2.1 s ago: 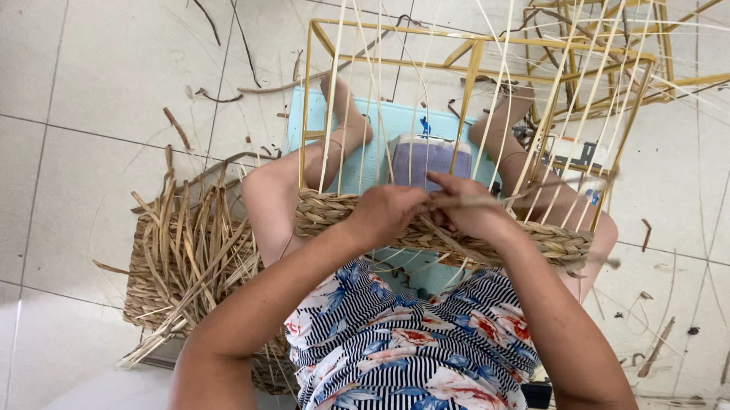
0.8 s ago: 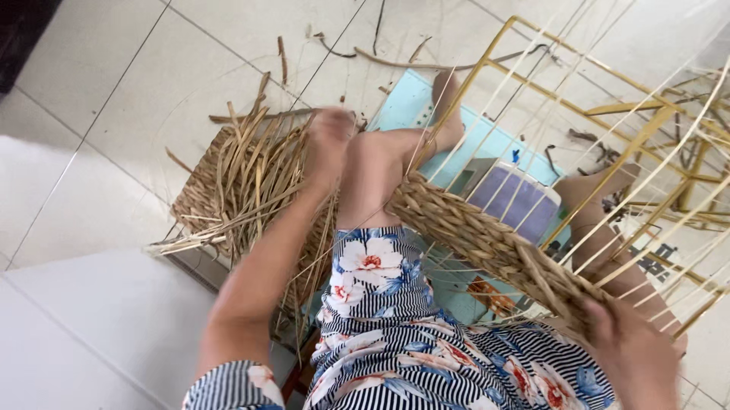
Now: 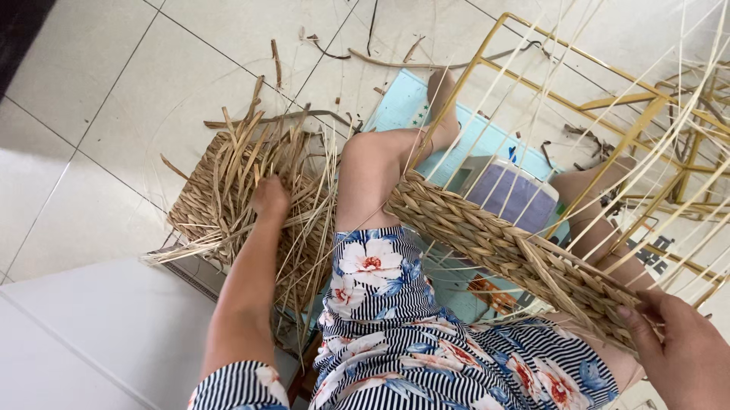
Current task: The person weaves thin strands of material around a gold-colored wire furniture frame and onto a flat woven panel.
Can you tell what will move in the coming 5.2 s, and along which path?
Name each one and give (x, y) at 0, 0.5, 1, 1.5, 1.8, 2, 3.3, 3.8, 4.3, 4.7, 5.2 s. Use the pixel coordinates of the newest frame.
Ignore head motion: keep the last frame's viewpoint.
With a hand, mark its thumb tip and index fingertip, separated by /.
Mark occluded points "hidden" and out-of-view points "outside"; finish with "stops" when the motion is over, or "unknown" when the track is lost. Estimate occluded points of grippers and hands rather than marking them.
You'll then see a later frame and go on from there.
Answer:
gold wire frame with woven panel: (565, 194) (565, 193) (565, 193) (565, 193) (569, 188) (569, 187) (567, 190) (551, 189) (556, 192) (553, 188) (558, 193)
long tan dried fiber strand: (279, 171) (327, 189) (488, 239) (568, 260) (582, 280) (596, 286) (636, 289) (620, 240) (556, 201) (556, 202) (573, 225)
left hand: (278, 191)/(276, 191) (313, 193)/(321, 189) (258, 211)/(264, 207) (441, 208)/(449, 203) (512, 232)/(512, 226) (506, 242)/(503, 237) (527, 226)/(526, 217) (514, 220)/(511, 221) (519, 230)/(517, 228) (530, 236)/(539, 228) (527, 244)/(534, 243)
right hand: (622, 310)/(649, 303) (476, 264)/(471, 241) (702, 283)/(704, 272) (693, 312)/(699, 294) (557, 262)/(560, 255) (534, 245)/(533, 229) (554, 257)/(561, 252) (548, 183)/(568, 187) (544, 255)/(554, 251) (552, 290)/(565, 296) (583, 320)/(578, 322)

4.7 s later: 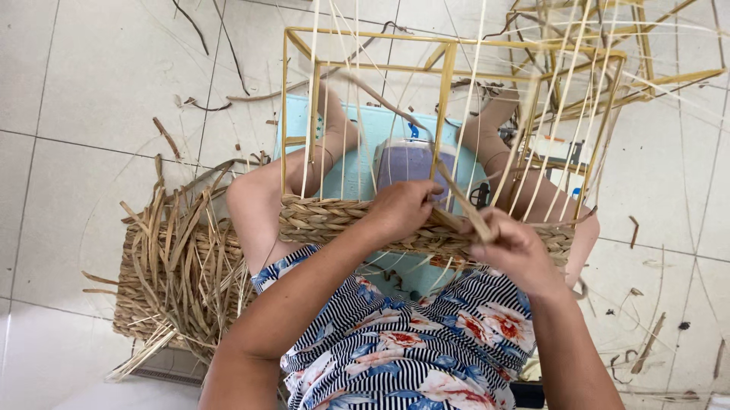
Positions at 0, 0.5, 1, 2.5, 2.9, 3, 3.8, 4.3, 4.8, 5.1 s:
long tan dried fiber strand: (439, 165) (458, 182) (445, 242) (527, 215) (546, 200) (537, 199) (542, 174) (542, 194) (531, 233) (534, 242)
left hand: (430, 206)/(438, 194) (430, 214)/(436, 211) (426, 219)/(433, 216) (442, 213)/(450, 202) (446, 211)/(446, 201) (446, 210)/(446, 201) (445, 211)/(443, 202) (457, 213)/(457, 206) (450, 210)/(441, 208) (452, 211)/(458, 207)
right hand: (468, 246)/(481, 247) (498, 264)/(495, 268) (468, 370)/(441, 302) (503, 231)/(502, 219) (467, 226)/(473, 213) (470, 229)/(469, 211) (466, 214)/(458, 206) (503, 231)/(477, 229) (487, 231)/(490, 214) (475, 242)/(491, 218)

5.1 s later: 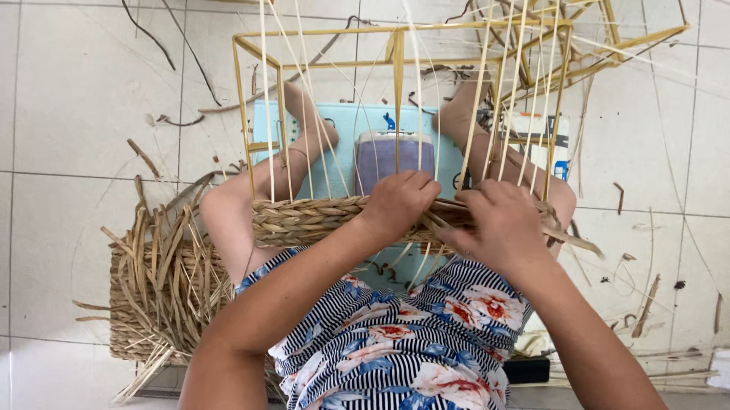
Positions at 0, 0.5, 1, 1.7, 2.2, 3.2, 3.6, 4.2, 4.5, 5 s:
long tan dried fiber strand: (508, 219) (520, 178) (529, 207) (589, 190) (522, 212) (590, 156) (507, 215) (514, 209) (511, 203) (531, 212)
left hand: (425, 198)/(430, 193) (436, 200)/(436, 193) (436, 209)/(432, 195) (434, 205)/(438, 200) (447, 192)/(452, 183) (447, 196)/(445, 190) (444, 198)/(446, 198) (457, 196)/(461, 191) (468, 203)/(467, 197) (471, 206)/(476, 193)
right hand: (450, 226)/(463, 200) (481, 190)/(478, 176) (450, 174)/(448, 174) (553, 179)/(609, 127) (492, 212)/(495, 203) (483, 171)/(481, 186) (607, 184)/(601, 176) (489, 240)/(501, 220) (503, 208)/(511, 192) (467, 195)/(468, 175)

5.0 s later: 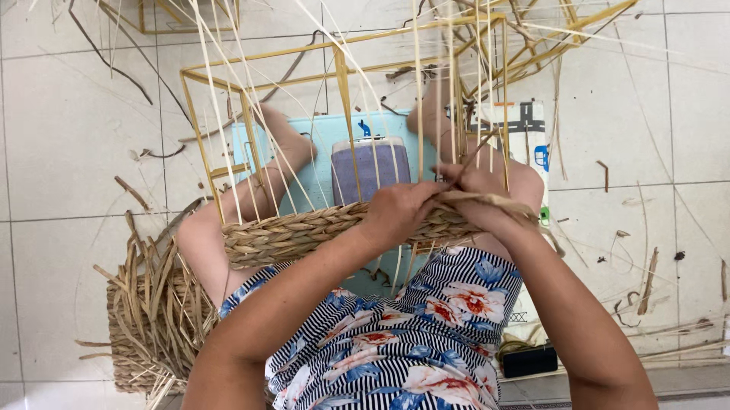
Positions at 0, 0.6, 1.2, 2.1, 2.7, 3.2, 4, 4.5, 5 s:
long tan dried fiber strand: (496, 200) (491, 206) (484, 201) (544, 155) (586, 164) (520, 203) (537, 201) (550, 198) (566, 161)
left hand: (438, 202)/(441, 189) (442, 193)/(437, 183) (442, 186)/(438, 160) (442, 195)/(439, 187) (455, 188)/(449, 190) (445, 180)/(450, 164) (469, 194)/(469, 187) (472, 187)/(466, 178) (459, 192)/(466, 189)
right hand: (434, 191)/(433, 171) (545, 204)/(552, 174) (472, 199)/(475, 191) (461, 175)/(452, 179) (493, 196)/(496, 179) (548, 203)/(564, 183) (477, 188)/(471, 178) (513, 200)/(521, 162) (568, 163)/(591, 127)

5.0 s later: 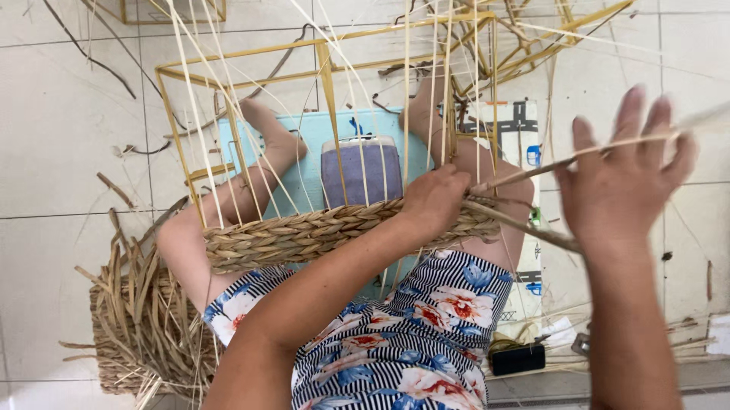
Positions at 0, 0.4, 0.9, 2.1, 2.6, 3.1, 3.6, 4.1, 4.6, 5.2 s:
long tan dried fiber strand: (559, 165) (518, 214) (541, 232) (617, 181) (609, 189) (590, 188) (510, 223) (497, 186) (512, 170) (491, 146)
left hand: (452, 195)/(459, 192) (465, 190)/(456, 194) (466, 193)/(471, 191) (465, 194)/(468, 188) (483, 185)/(480, 171) (482, 199)/(489, 188) (482, 194)/(470, 191) (481, 200)/(476, 196) (481, 197)/(474, 189) (470, 180)/(461, 184)
right hand: (562, 167)/(584, 132) (482, 202)/(492, 198) (488, 216)/(493, 211) (550, 158)/(590, 113) (525, 195)/(525, 191) (501, 198)/(500, 190) (544, 234)/(550, 224) (488, 195)/(491, 189) (500, 194)/(499, 186) (482, 169)/(491, 165)

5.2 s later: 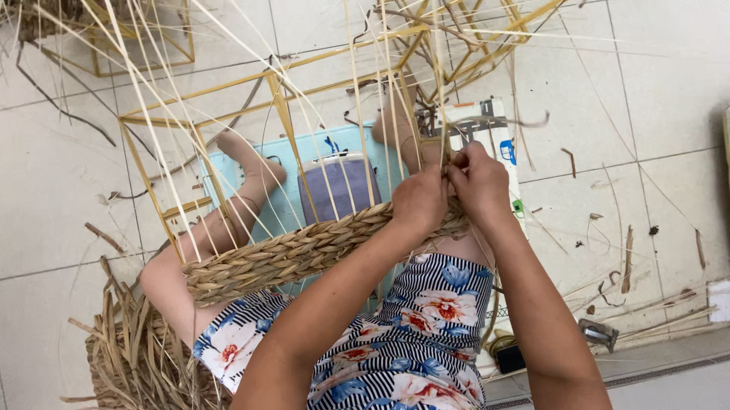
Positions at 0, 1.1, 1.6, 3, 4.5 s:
gold wire frame with woven panel: (301, 171) (332, 176) (332, 176) (332, 176) (303, 192)
long tan dried fiber strand: (462, 142) (503, 204) (503, 204) hidden hidden
long tan dried fiber strand: hidden hidden (129, 338) (404, 292) (578, 186)
left hand: (444, 178)/(436, 183) (150, 213)/(159, 214) (144, 357)/(140, 359) (307, 309)/(308, 295) (440, 197)/(445, 184)
right hand: (454, 166)/(462, 162) (574, 152)/(566, 153) (479, 152)/(479, 149) (449, 223)/(439, 241) (481, 190)/(479, 190)

